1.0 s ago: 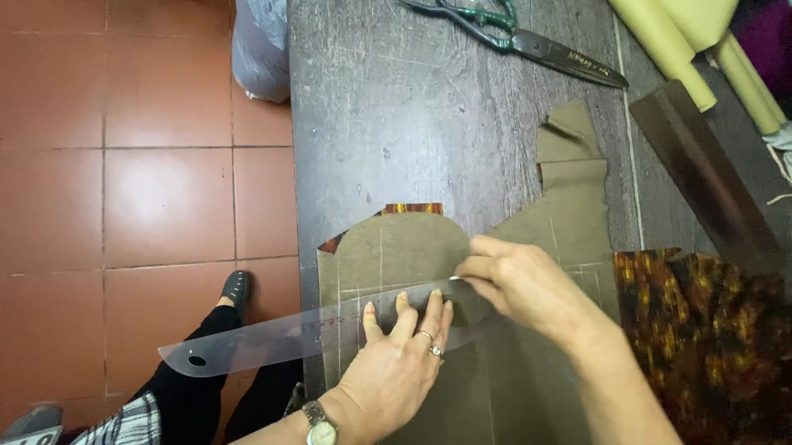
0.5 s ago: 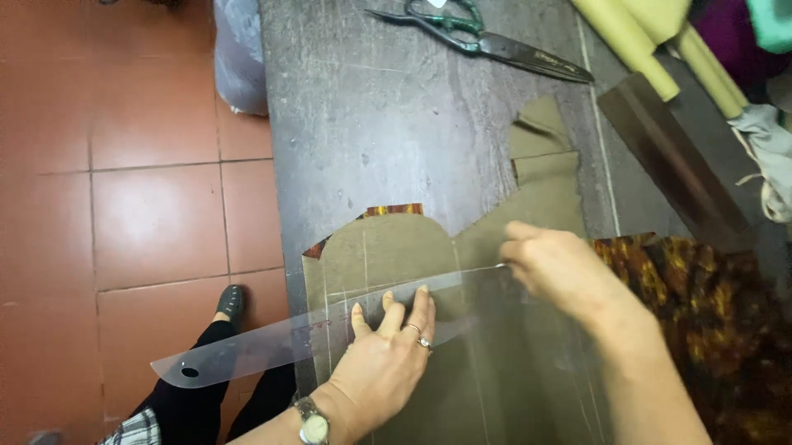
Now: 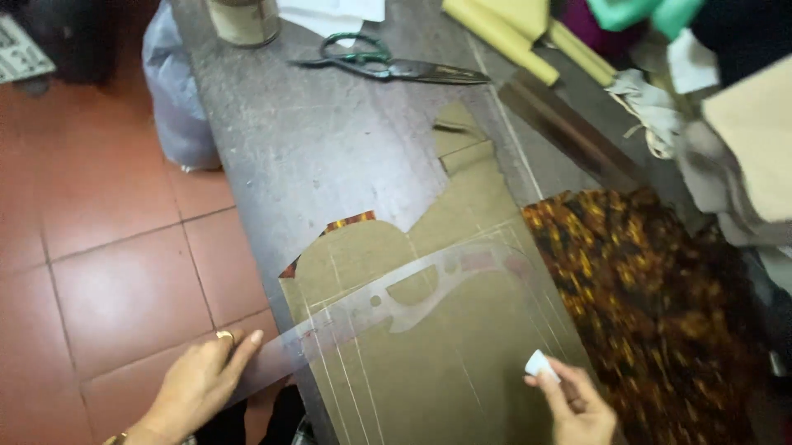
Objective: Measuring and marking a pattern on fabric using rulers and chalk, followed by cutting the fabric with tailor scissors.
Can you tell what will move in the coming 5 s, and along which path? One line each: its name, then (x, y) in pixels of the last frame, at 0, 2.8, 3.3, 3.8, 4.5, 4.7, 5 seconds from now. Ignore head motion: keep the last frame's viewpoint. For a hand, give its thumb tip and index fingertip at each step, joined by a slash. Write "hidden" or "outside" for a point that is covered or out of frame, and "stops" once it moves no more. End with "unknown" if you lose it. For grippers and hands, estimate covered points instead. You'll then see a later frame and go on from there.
clear plastic curved ruler: (353, 315) (432, 3) stops
white tailor's chalk: (540, 365) hidden hidden outside (472, 327) (527, 319) (574, 270)
yellow straight ruler: hidden hidden hidden outside (481, 234) (477, 247) (477, 244)
left hand: (262, 336)/(236, 355) outside unknown

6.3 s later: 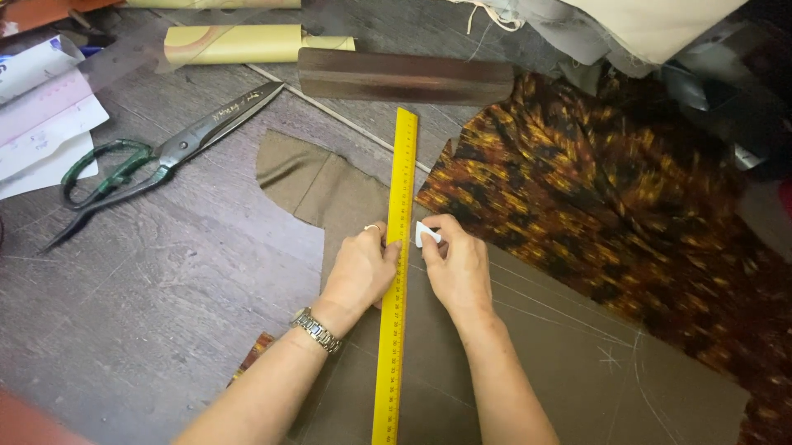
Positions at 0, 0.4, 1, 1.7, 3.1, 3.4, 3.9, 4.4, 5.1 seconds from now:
white tailor's chalk: (426, 234) (421, 231) (466, 311) (349, 433) outside outside outside outside outside
yellow straight ruler: (395, 279) (397, 280) (332, 300) outside outside outside outside outside outside
left hand: (398, 246)/(392, 243) (394, 245)/(386, 239) (346, 242)/(347, 238) outside outside outside outside stops
right hand: (427, 236)/(424, 226) (419, 233)/(415, 224) (474, 310)/(461, 301) (358, 438)/(355, 430) outside outside outside outside outside

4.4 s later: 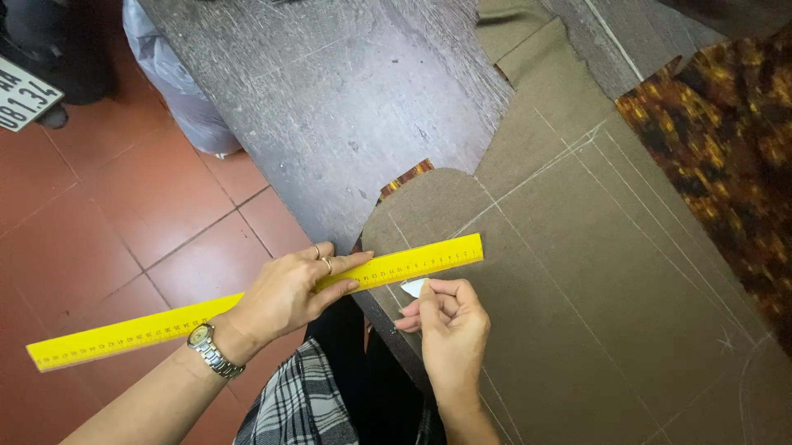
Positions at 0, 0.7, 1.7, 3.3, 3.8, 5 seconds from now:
white tailor's chalk: (413, 287) (400, 288) (487, 162) hidden hidden hidden
yellow straight ruler: (266, 300) (259, 305) (268, 76) outside outside hidden
left hand: (349, 283)/(371, 251) (351, 286)/(370, 251) (381, 41)/(396, 17) unknown
right hand: (422, 288)/(422, 288) (407, 288)/(408, 288) (498, 174)/(487, 170) (511, 388)/(496, 379) (604, 409)/(642, 371) unknown

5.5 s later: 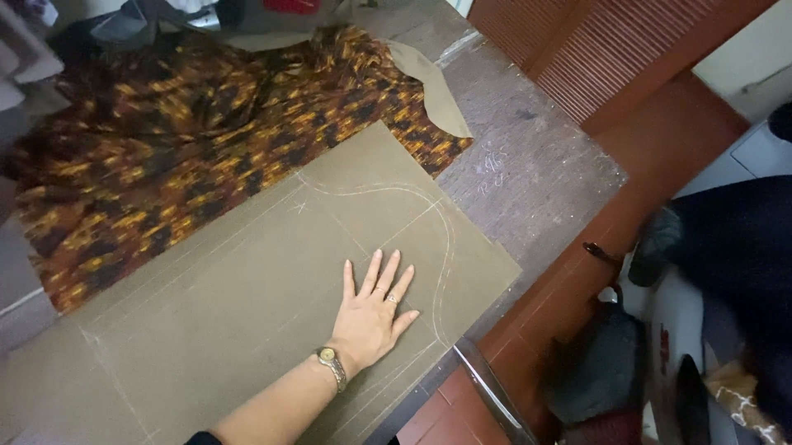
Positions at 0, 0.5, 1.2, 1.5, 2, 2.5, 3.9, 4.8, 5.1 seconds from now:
green-handled tailor scissors: hidden (506, 421) (497, 421) (494, 423) (496, 424) (493, 423) (490, 421) (482, 424) (478, 424)

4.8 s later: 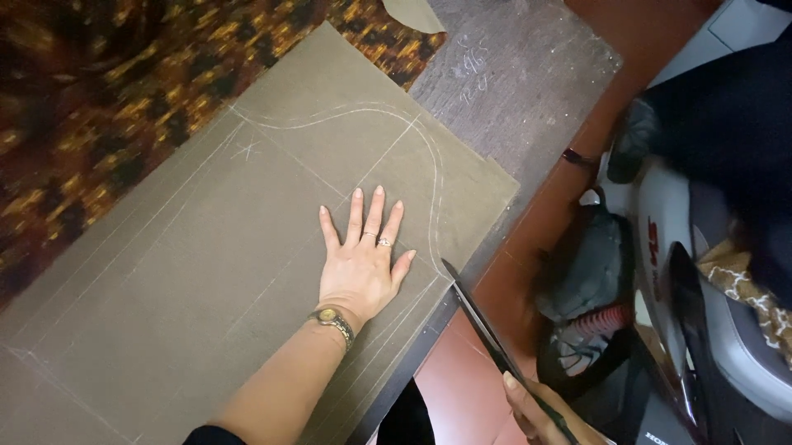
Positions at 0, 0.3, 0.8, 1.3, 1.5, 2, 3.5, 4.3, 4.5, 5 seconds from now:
green-handled tailor scissors: (505, 358) (499, 359) (484, 356) (484, 363) (490, 362) (487, 371) hidden (456, 352) (455, 353) (449, 357)
right hand: (490, 385)/(484, 341) (481, 402)/(468, 359) (465, 398)/(419, 374) (504, 367)/(494, 382) (496, 362)/(503, 371) (491, 372)/(503, 395) unknown

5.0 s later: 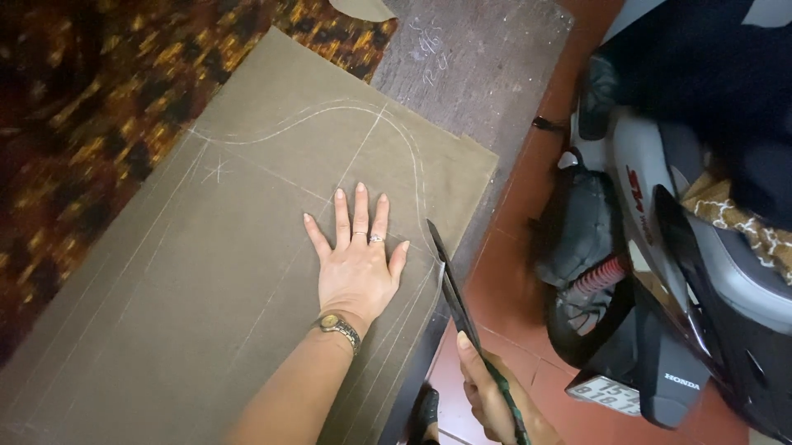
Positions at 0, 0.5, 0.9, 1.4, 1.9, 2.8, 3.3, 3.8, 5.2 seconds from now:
green-handled tailor scissors: (467, 328) (461, 326) (448, 308) (442, 303) (441, 306) (434, 282) (435, 269) (435, 255) (459, 229)
right hand: (455, 327)/(422, 336) (434, 342)/(434, 369) (428, 316)/(431, 367) (416, 313)/(417, 363) (422, 311)/(422, 363) (420, 285)/(420, 338) unknown

